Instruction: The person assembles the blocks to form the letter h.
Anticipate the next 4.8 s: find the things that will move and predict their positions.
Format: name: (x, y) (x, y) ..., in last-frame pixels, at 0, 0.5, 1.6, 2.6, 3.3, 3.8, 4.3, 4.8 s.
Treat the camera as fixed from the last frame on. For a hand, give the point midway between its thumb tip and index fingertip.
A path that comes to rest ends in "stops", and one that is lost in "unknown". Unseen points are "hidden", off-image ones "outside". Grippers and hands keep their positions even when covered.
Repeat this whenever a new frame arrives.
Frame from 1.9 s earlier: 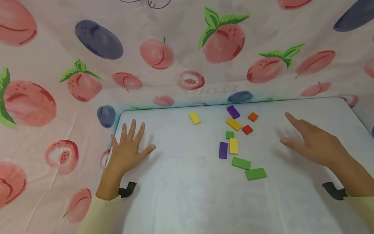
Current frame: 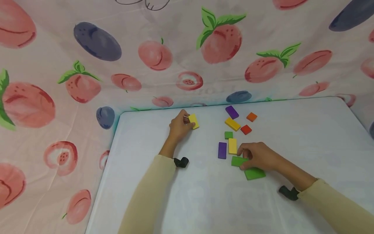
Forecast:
yellow rectangular block: (193, 122) (188, 132) (195, 157) stops
green rectangular block: (240, 162) (236, 151) (206, 135) (198, 137) (197, 138) stops
left hand: (193, 120) (188, 129) (195, 152) stops
right hand: (239, 163) (237, 154) (206, 132) (200, 134) (200, 135) (199, 137) stops

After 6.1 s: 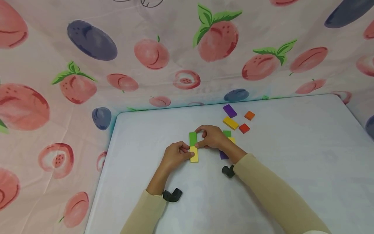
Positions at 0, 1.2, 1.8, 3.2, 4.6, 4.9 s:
yellow rectangular block: (194, 154) (194, 154) (194, 154) hidden (196, 162) (196, 163)
green rectangular block: (193, 139) (193, 139) (193, 139) hidden (194, 146) (195, 147)
purple rectangular block: (224, 155) (224, 155) (224, 155) (221, 148) (214, 137) (208, 133)
left hand: (192, 152) (192, 151) (191, 142) unknown
right hand: (196, 139) (196, 138) (207, 130) (221, 147) (212, 133) (207, 128)

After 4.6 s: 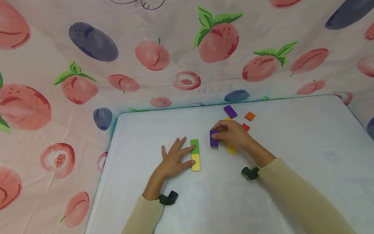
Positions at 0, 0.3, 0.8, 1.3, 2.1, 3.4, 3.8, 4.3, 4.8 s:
purple rectangular block: (214, 138) (208, 134) (201, 131) (198, 129) (198, 131) (195, 132) stops
right hand: (212, 134) (208, 128) (202, 126) (200, 125) (198, 126) (198, 129) stops

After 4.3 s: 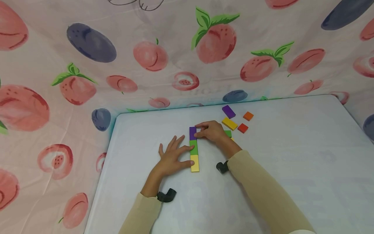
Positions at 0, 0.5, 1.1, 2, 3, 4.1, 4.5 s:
right hand: (195, 130) (195, 130) (195, 130) (214, 127) (232, 143) (232, 144) (229, 137)

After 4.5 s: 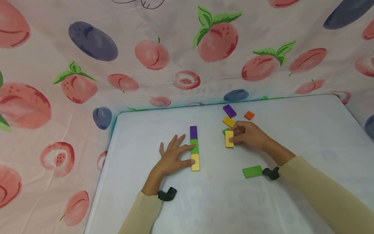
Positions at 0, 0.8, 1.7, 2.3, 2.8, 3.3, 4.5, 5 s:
yellow rectangular block: (229, 138) (209, 123) (198, 117) (196, 118) (195, 119) (194, 119) stops
right hand: (230, 136) (211, 120) (200, 113) (199, 114) (198, 116) (196, 118) stops

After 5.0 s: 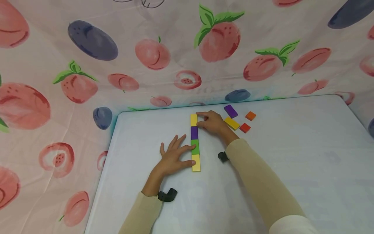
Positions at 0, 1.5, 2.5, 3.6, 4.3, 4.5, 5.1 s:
green rectangular block: hidden (253, 173) (253, 173) (253, 173) (243, 161) (237, 158) (233, 159)
right hand: (197, 119) (203, 119) (241, 161) (248, 175) (239, 160) (234, 156) (232, 156)

